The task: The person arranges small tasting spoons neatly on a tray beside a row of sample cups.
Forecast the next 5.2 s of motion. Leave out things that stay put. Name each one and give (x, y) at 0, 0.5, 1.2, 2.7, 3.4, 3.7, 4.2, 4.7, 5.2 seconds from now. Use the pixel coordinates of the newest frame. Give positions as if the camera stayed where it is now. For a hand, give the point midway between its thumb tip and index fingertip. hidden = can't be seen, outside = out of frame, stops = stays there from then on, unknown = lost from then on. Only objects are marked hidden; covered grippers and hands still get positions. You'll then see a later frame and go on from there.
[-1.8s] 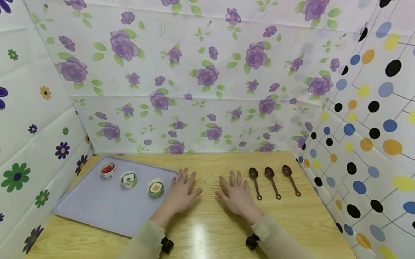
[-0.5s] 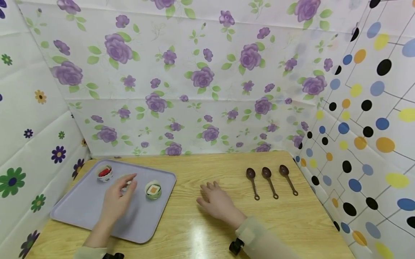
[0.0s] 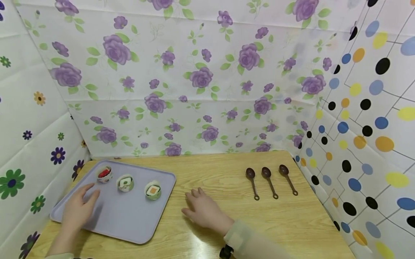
lavender plastic tray: (115, 199) (115, 199) (115, 199) (148, 197) (161, 192) (164, 191) (172, 191) (176, 189) (178, 188)
left hand: (97, 185) (78, 193) (78, 193) (99, 194) (114, 201) (119, 205) (128, 208) (132, 205) (134, 204)

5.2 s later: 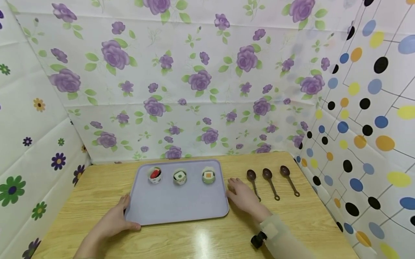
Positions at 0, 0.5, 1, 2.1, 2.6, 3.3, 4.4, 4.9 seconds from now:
small brown spoon: (254, 184) (254, 184) (254, 184) (254, 184) (253, 184) (253, 184) (251, 183) (246, 181)
right hand: (225, 183) (240, 178) (251, 181) (252, 186) (251, 186) (250, 187) (249, 187) (243, 185)

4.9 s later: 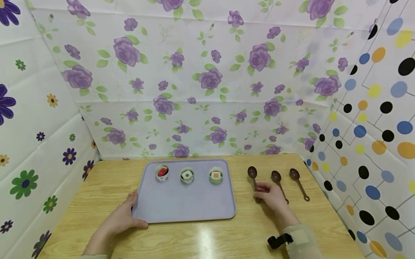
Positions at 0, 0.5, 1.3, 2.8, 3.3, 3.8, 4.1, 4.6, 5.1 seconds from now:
small brown spoon: (254, 183) (247, 182) (220, 184) (175, 185) (172, 180) stops
right hand: (251, 187) (243, 185) (217, 189) (173, 189) (169, 185) (170, 183) (170, 184) stops

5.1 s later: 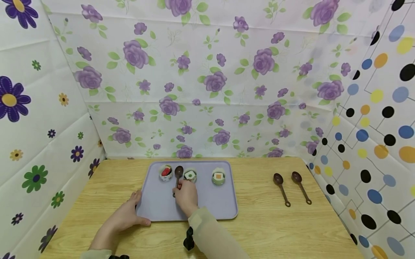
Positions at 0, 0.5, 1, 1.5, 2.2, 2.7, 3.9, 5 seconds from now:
right hand: (174, 186) (173, 186) (173, 187) (177, 185) (194, 183) (214, 183) (266, 182) (281, 187)

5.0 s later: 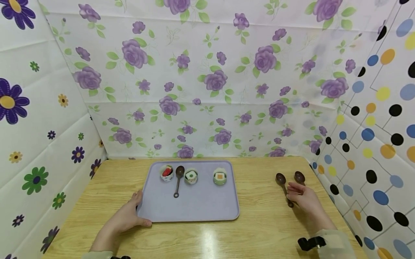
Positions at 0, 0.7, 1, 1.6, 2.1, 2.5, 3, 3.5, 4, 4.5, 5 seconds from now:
small brown spoon: (285, 189) (285, 189) (285, 189) (284, 188) (284, 189) (283, 188) (283, 189) (283, 189) (283, 188) (280, 187) (272, 185)
right hand: (283, 187) (282, 189) (282, 189) (281, 189) (281, 190) (281, 191) (280, 191) (280, 191) (280, 190) (276, 189) (267, 188)

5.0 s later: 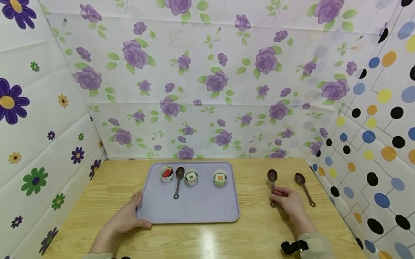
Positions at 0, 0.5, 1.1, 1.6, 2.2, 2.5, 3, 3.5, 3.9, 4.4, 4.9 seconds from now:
small brown spoon: (273, 187) (262, 187) (250, 186) (239, 185) (226, 187) (218, 187) (208, 185) (205, 182) stops
right hand: (268, 189) (257, 189) (247, 189) (235, 189) (223, 191) (215, 191) (206, 188) (202, 186) stops

